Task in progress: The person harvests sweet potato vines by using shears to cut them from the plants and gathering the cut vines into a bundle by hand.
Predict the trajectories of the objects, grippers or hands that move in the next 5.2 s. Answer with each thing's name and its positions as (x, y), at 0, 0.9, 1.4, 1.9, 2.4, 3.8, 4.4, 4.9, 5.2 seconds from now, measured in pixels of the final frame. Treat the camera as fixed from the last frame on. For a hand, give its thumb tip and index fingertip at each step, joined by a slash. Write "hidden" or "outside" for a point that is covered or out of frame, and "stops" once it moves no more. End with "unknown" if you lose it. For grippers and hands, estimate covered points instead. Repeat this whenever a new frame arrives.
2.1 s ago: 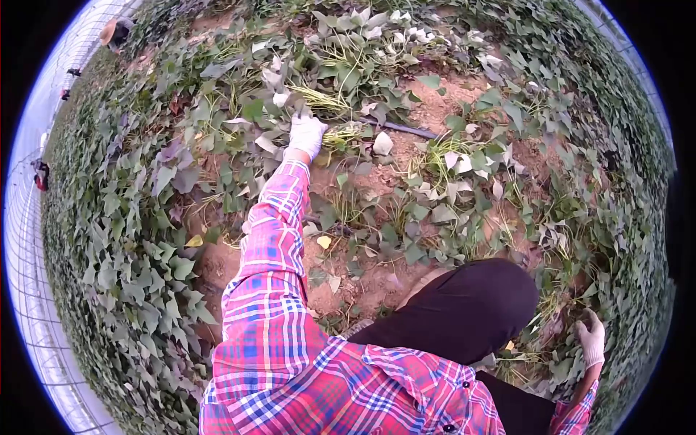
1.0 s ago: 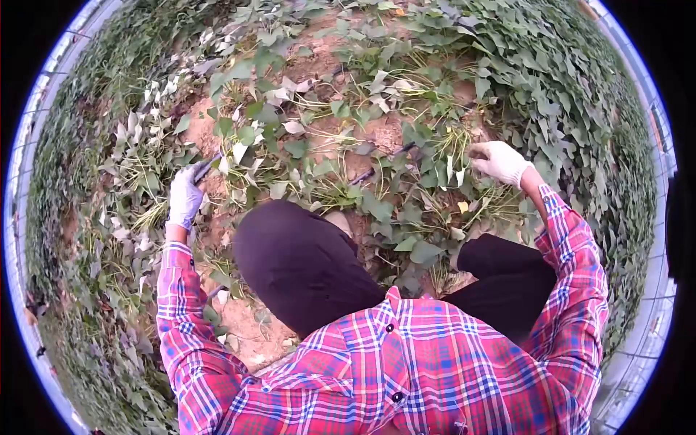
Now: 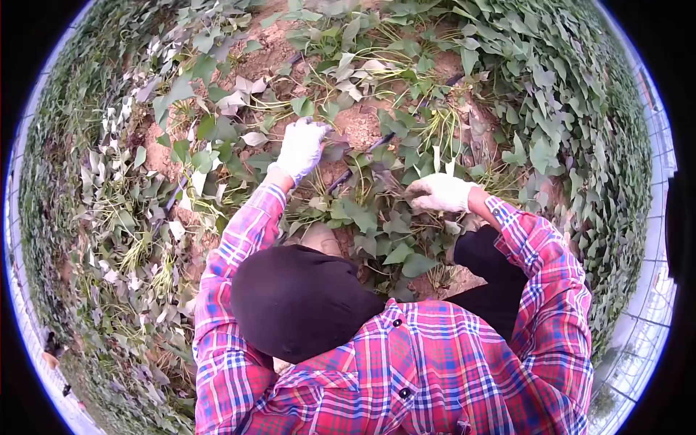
black metal shears: hidden (474, 131) (461, 124) (484, 167) (574, 206) (487, 116) (483, 105) (489, 110) (488, 114)
bundle of sweet potato vines: hidden hidden hidden hidden hidden (405, 79) (421, 99) stops
left hand: (323, 139)/(331, 128) (254, 222)/(256, 213) (271, 243)/(273, 232) (262, 250)/(265, 237) (254, 234)/(259, 219) (429, 91)/(430, 92) (450, 113)/(435, 114) (439, 109)/(433, 113) (439, 112)/(432, 116)
right hand: (419, 204)/(413, 193) (476, 148)/(482, 135) (460, 132)/(457, 116) (493, 179)/(488, 159) (571, 192)/(562, 183) (499, 119)/(488, 125) (488, 106)/(494, 120) (493, 109)/(493, 129) (493, 108)/(486, 129)

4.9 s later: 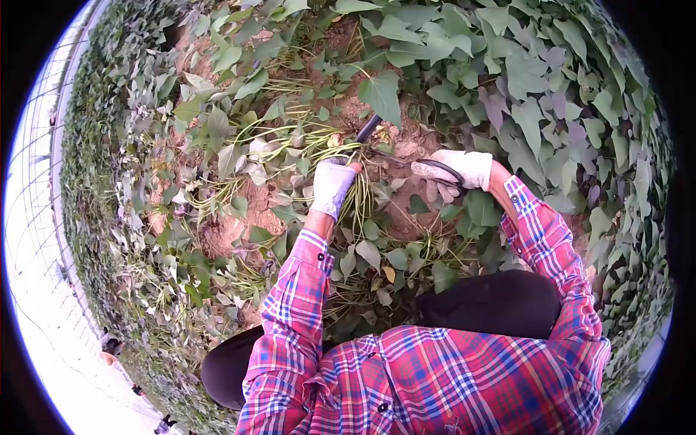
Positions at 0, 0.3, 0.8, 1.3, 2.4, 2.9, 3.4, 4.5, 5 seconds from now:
black metal shears: (415, 164) (414, 171) (406, 168) (402, 170) (390, 161) (360, 152) (366, 167) (385, 119) (330, 82)
bundle of sweet potato vines: (332, 158) (331, 162) (331, 163) (320, 160) (278, 149) (307, 95) (298, 99) (270, 109) (258, 116)
left hand: (359, 165)/(353, 171) (361, 168)/(356, 173) (363, 167)/(359, 170) (346, 170)/(344, 169) (304, 149)/(307, 146) (324, 110)/(328, 104) (312, 122)/(316, 118) (312, 117)/(300, 112) (299, 119)/(287, 108)
right hand: (415, 168)/(430, 189) (413, 167)/(418, 190) (407, 171)/(413, 189) (402, 174)/(414, 192) (402, 136)/(378, 159) (369, 124)/(336, 164) (362, 149)/(352, 177) (379, 115)/(381, 136) (318, 81)/(337, 101)

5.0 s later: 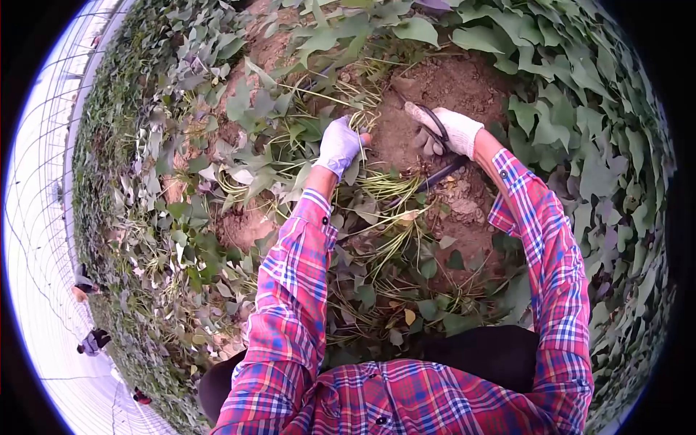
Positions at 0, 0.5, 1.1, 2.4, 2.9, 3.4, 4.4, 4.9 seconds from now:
black metal shears: (420, 114) (420, 115) (442, 132) outside (581, 386) (555, 417) (596, 336) (451, 327)
bundle of sweet potato vines: (326, 117) (321, 128) (319, 138) (267, 371) (261, 380) outside (228, 331) (209, 253)
left hand: (369, 137)/(359, 120) (374, 142)/(361, 124) (387, 185)/(381, 155) (254, 379)/(252, 350) (244, 384)/(246, 372) outside (290, 338)/(273, 316) (238, 242)/(228, 238)
right hand: (411, 110)/(417, 135) (407, 113)/(426, 135) (426, 153)/(420, 122) outside/(329, 410) (570, 396)/(562, 374) outside/(540, 404) (603, 332)/(584, 325) (443, 345)/(439, 321)

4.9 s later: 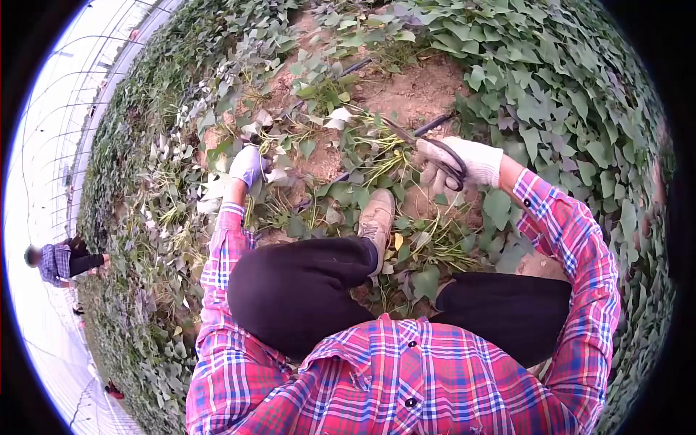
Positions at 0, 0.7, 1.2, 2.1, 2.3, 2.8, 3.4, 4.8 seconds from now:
black metal shears: (428, 150) (550, 166) (518, 220) (486, 250) (515, 236) (508, 228) (508, 204) hidden
bundle of sweet potato vines: (245, 169) (335, 101) (449, 136) (442, 162) (416, 153) (414, 140) (416, 121) (426, 161)
left hand: (271, 162)/(263, 162) (344, 100)/(347, 98) (490, 163)/(493, 163) (479, 193)/(483, 195) (457, 193)/(456, 183) (447, 177)/(446, 166) (464, 139)/(459, 130) (469, 194)/(458, 183)
right hand: (423, 144)/(423, 167) (548, 156)/(540, 168) (508, 217)/(512, 226) (485, 252)/(494, 247) (506, 235)/(511, 242) (501, 227)/(505, 239) (506, 214)/(519, 214) (491, 233)/(495, 224)

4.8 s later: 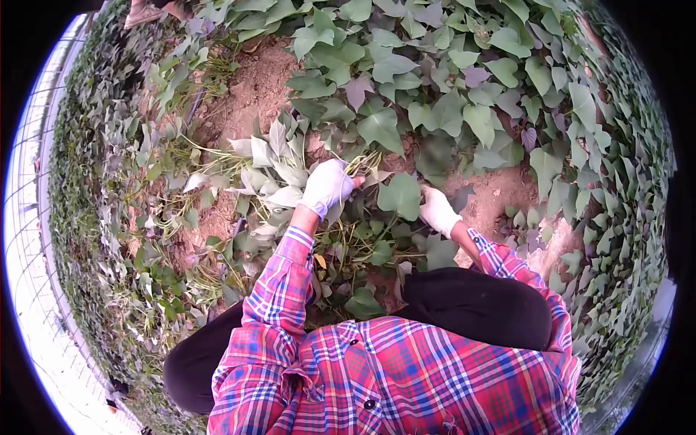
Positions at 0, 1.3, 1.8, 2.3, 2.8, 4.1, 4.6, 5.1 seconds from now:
black metal shears: hidden hidden (413, 247) (418, 227) (442, 218) (588, 399) (572, 400) (564, 364)
bundle of sweet potato vines: (294, 174) (327, 192) (325, 196) (318, 195) (310, 195) (426, 409) (422, 418) (404, 370)
left hand: (361, 181)/(343, 172) (388, 197)/(385, 196) (396, 230)/(391, 220) (376, 211)/(382, 220) (372, 197)/(370, 187) outside/(515, 420) (482, 421)/(524, 403) (371, 368)/(436, 247)
right hand: (411, 206)/(413, 189) (416, 234)/(407, 230) (410, 259)/(405, 251) (413, 255)/(411, 244) (427, 262)/(422, 248) outside/(565, 375) outside/(564, 389) (483, 405)/(532, 337)

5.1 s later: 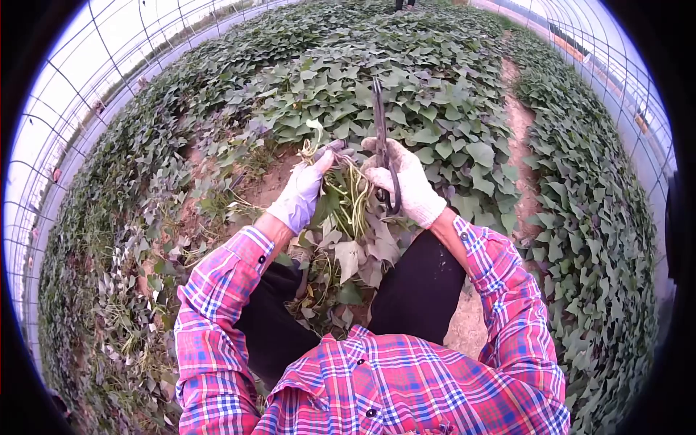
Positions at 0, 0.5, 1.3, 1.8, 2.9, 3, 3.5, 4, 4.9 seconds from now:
black metal shears: (384, 150) (364, 162) (333, 199) (375, 176) (354, 188) (355, 186) (349, 182) (352, 191) (356, 187)
bundle of sweet potato vines: (348, 201) (300, 191) (306, 157) (291, 197) (312, 193) (311, 194) (312, 194) (312, 187) (299, 192)
left hand: (331, 149)/(344, 143) (291, 137)/(297, 129) (334, 165)/(336, 157) (300, 182)/(300, 180) (327, 175)/(319, 173) (327, 176)/(319, 174) (327, 175)/(320, 173) (322, 174)/(319, 177) (320, 209)/(322, 201)
right hand: (369, 172)/(367, 147) (358, 180)/(353, 162) (331, 204)/(342, 204) (372, 173)/(373, 186) (351, 181)/(344, 194) (353, 178)/(345, 189) (349, 172)/(341, 189) (347, 189)/(348, 197) (347, 182)/(351, 196)

